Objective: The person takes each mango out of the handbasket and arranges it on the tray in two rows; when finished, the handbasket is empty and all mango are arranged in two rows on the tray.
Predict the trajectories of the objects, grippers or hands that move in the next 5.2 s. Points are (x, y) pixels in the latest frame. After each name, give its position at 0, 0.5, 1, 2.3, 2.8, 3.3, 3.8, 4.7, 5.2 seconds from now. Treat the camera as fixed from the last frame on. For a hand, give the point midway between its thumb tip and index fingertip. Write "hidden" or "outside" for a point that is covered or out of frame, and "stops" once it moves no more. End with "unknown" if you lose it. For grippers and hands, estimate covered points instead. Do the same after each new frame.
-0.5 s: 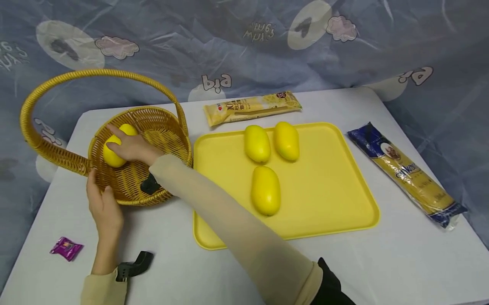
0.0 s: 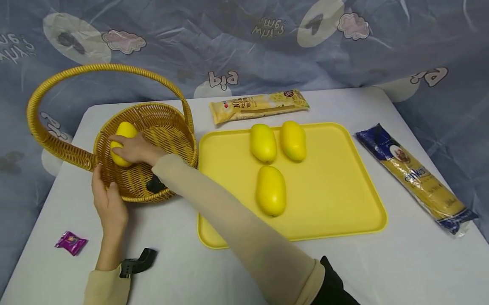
yellow mango: (125, 144) (133, 149) (138, 149) (190, 151) (224, 150) (261, 155) (289, 160) (312, 180) (308, 189)
right hand: (114, 142) (123, 148) (127, 153) (186, 156) (223, 157) (265, 161) (295, 165) (319, 177) (315, 186)

